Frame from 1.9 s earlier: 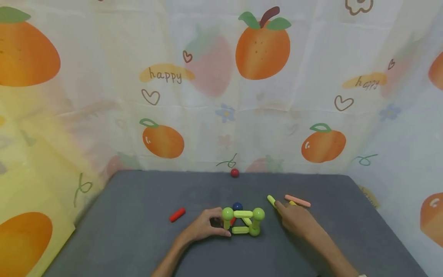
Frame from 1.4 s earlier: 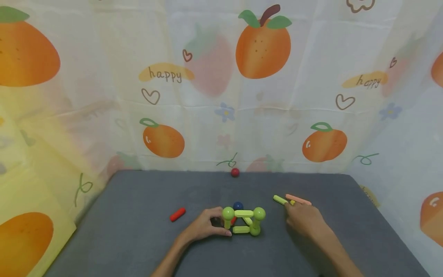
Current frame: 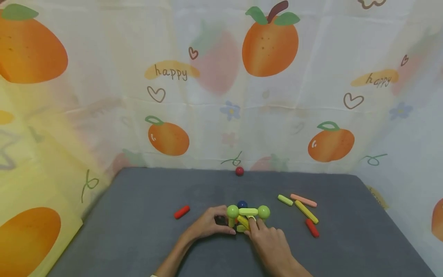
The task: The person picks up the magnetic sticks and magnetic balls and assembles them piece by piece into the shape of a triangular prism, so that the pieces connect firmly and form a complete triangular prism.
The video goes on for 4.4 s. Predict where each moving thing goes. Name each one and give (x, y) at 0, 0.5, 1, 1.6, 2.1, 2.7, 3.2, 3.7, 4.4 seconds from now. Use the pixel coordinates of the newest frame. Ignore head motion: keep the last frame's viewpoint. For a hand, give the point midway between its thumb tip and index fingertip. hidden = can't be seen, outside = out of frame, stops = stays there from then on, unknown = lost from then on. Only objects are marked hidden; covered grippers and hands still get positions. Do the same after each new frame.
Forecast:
long yellow magnetic stick: (244, 222) (244, 220) (246, 214) (240, 207) (246, 203) stops
short light green magnetic stick: (285, 200) (285, 200) (285, 200) (285, 200) (285, 200) (285, 200) (285, 200) (282, 204) (265, 223)
left hand: (229, 227) (231, 228) (226, 214) (231, 212) (234, 207) stops
right hand: (243, 229) (245, 228) (255, 228) (248, 227) (251, 211) (252, 212) (282, 189) (274, 202) (261, 224)

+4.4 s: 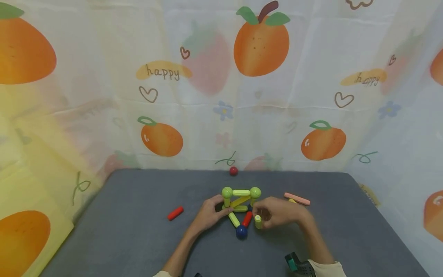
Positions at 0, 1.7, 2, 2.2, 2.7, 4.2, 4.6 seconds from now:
short light green magnetic stick: (258, 222) (240, 225) stops
red magnetic ball: (233, 171) (233, 171) (233, 171) (233, 171) (257, 178) (241, 217) (243, 216)
right hand: (255, 223) (243, 212) unknown

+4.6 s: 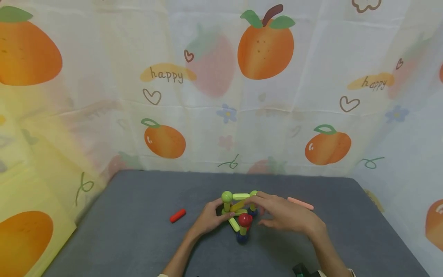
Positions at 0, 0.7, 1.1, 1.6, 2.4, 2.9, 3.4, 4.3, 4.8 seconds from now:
short red magnetic stick: (305, 232) (299, 231) (296, 231) (268, 204) (251, 209) stops
short red magnetic stick: (178, 215) (178, 215) (178, 215) (178, 215) (178, 215) (178, 215) (178, 215) (207, 202) (234, 211)
left hand: (230, 209) (231, 209) (231, 209) (230, 210) (231, 209) (231, 209) (230, 209) (204, 204) (231, 209)

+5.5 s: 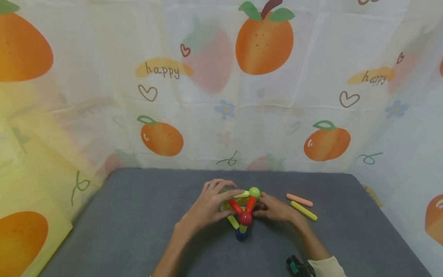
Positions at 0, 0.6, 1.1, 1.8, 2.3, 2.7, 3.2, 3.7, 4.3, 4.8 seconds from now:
magnetic stick and ball frame: (242, 211) (239, 203) (240, 201) (240, 200) (239, 200) (240, 199) stops
short light green magnetic stick: (243, 229) (253, 214) (253, 209) (253, 209) hidden hidden hidden (253, 207) (229, 206) (226, 205)
red magnetic ball: (245, 219) (255, 204) (255, 199) (256, 198) (256, 198) (256, 198) (256, 198) (255, 197) (229, 197) (226, 196)
short red magnetic stick: (251, 204) (247, 192) (244, 189) (244, 189) (244, 189) (244, 189) (244, 189) (249, 185) (232, 186) (232, 185)
short red magnetic stick: (235, 206) (240, 203) (242, 201) (241, 201) (241, 201) (241, 201) (241, 201) (241, 193) stops
long yellow magnetic stick: (304, 210) (301, 210) (299, 209) (275, 216) (241, 215) (239, 212) (239, 209) (240, 203) hidden hidden
left hand: (234, 203) (228, 213) (230, 214) (228, 216) (229, 214) (228, 215) (228, 215) (224, 205) (228, 210) (225, 209)
right hand: (246, 210) (260, 201) (297, 212) (275, 222) (242, 222) (241, 217) (241, 221) (254, 216) (251, 229) (297, 207)

